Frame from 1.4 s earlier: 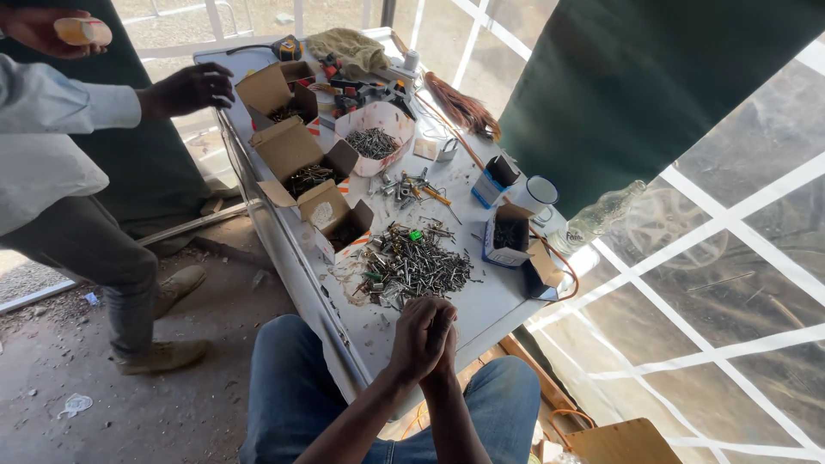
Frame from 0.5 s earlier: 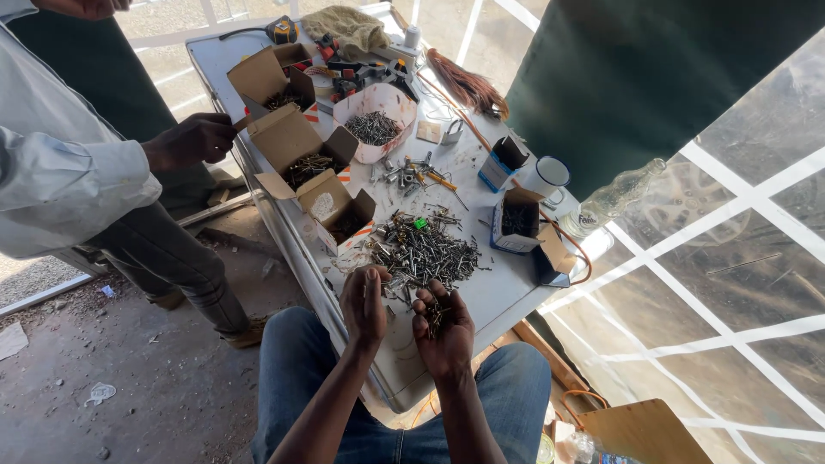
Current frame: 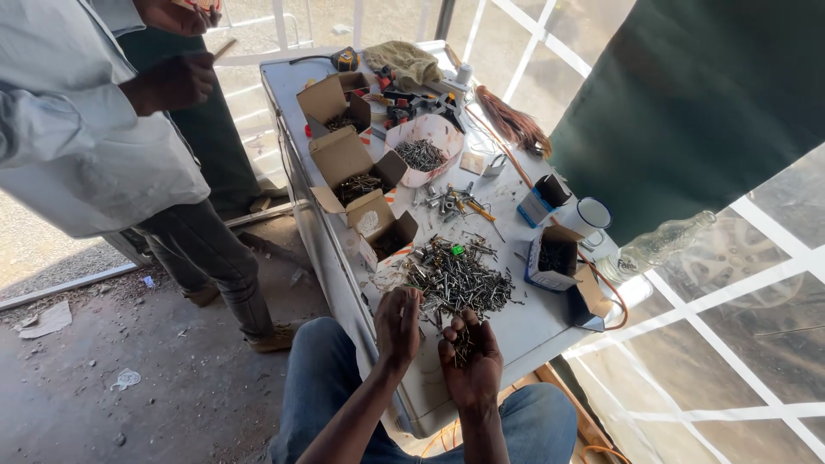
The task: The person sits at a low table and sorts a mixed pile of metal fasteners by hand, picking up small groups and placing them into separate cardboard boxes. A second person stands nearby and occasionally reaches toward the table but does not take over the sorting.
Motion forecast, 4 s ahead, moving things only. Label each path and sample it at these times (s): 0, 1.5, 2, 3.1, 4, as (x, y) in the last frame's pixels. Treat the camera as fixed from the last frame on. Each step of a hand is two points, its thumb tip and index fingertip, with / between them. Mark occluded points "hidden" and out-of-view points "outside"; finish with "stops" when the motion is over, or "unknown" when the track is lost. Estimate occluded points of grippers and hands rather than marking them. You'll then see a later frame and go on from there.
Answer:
small green plastic piece: (458, 250) (458, 250) (458, 250) hidden (462, 311)
right hand: (482, 323)/(468, 315) (550, 233)/(551, 237) (478, 253)/(473, 241) (436, 265)/(441, 245) (449, 314)/(441, 299)

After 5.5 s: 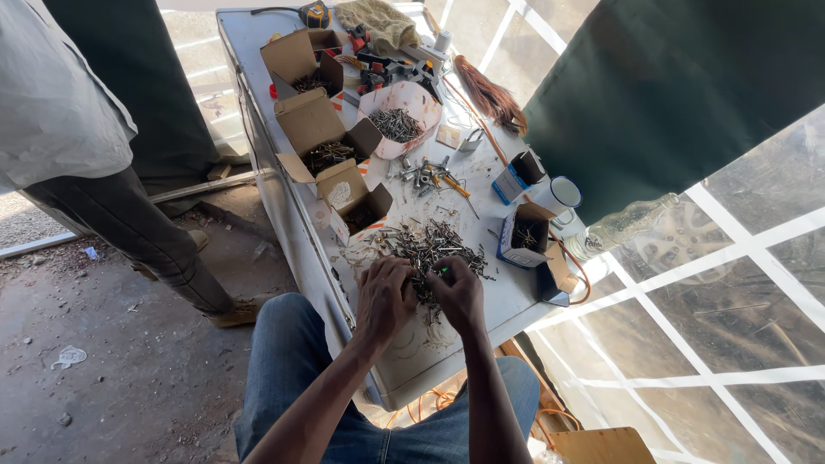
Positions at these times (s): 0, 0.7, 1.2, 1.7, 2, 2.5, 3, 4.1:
right hand: (430, 277)/(433, 268) (448, 272)/(451, 271) (452, 276)/(453, 274) (427, 275)/(435, 275) (432, 267)/(433, 267) (442, 255)/(444, 256) (456, 261)/(456, 260) (441, 260)/(440, 260)

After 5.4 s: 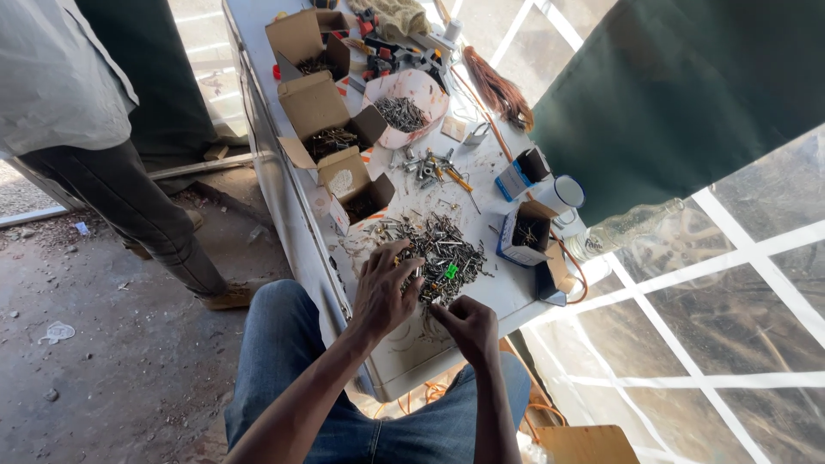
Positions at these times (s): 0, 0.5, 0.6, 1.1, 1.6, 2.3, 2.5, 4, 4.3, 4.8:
left hand: (419, 278)/(421, 264) (424, 283)/(419, 285) (424, 281)/(419, 283) (420, 277)/(416, 274) stops
right hand: (432, 305)/(449, 319) (453, 278)/(460, 279) (453, 280)/(459, 280) (428, 251)/(430, 242) (440, 253)/(440, 253) (427, 239)/(426, 238) (443, 231)/(440, 230) (461, 267)/(460, 276) (448, 279)/(455, 280) (463, 233)/(468, 225)

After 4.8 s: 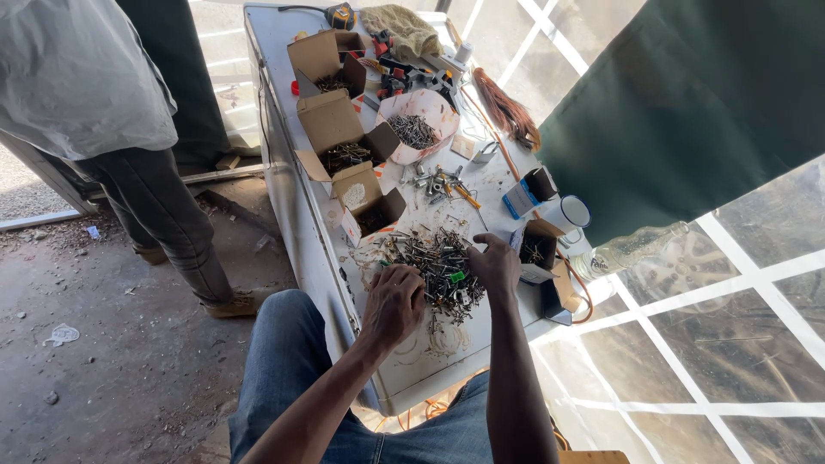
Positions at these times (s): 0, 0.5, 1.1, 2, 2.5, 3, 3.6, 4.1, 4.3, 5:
right hand: (469, 249)/(474, 241) (454, 239)/(463, 237) (440, 247)/(447, 245) (489, 235)/(490, 252) (456, 243)/(464, 251) (488, 239)/(487, 243) (486, 243)/(485, 245) (455, 261)/(459, 260) (455, 253)/(459, 252) (492, 235)/(476, 241)

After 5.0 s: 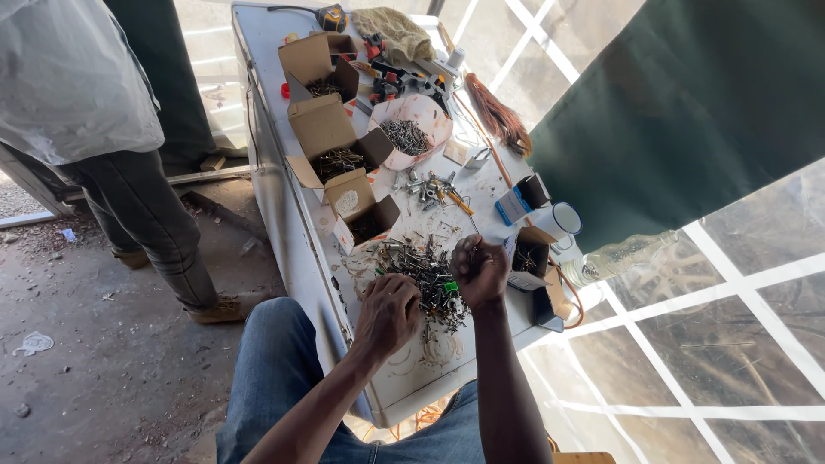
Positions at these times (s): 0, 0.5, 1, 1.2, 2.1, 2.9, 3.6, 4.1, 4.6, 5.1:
small bunch of dark screws: (474, 262) hidden hidden hidden hidden hidden (448, 269) hidden hidden hidden
left hand: (417, 297)/(417, 298) (417, 297)/(417, 298) (417, 298)/(416, 299) (416, 298)/(415, 298) (414, 299)/(416, 297) (415, 296)/(419, 298) (414, 303)/(416, 298) (416, 298)/(417, 300) (404, 284)/(408, 274) (402, 284)/(401, 271)
right hand: (485, 241)/(469, 247) (438, 258)/(441, 253) (440, 259)/(444, 252) (445, 260)/(440, 260) (426, 237)/(434, 240) (404, 249)/(410, 246) (435, 243)/(434, 243) (402, 238)/(404, 238) (412, 263)/(415, 255) (415, 269)/(415, 274)

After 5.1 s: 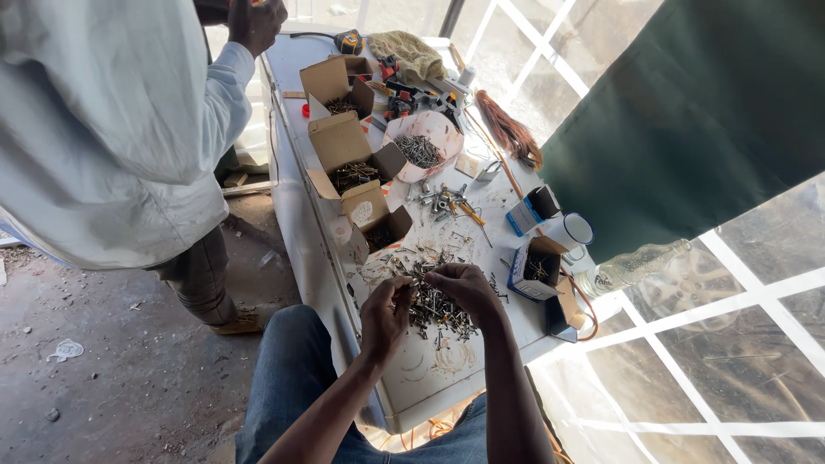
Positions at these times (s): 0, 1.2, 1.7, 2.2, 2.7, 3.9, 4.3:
small bunch of dark screws: hidden (430, 324) (494, 325) (507, 317) (509, 324) (511, 312) (506, 318)
left hand: (415, 290)/(413, 278) (427, 302)/(425, 294) (424, 294)/(420, 288) (453, 204)/(449, 207) (468, 248)/(469, 238) (507, 284)/(512, 267) (477, 295)/(480, 291)
right hand: (427, 276)/(427, 281) (431, 291)/(420, 299) (510, 297)/(499, 313) (513, 299)/(505, 324) (522, 304)/(508, 327) (517, 298)/(498, 319) (517, 298)/(498, 318)

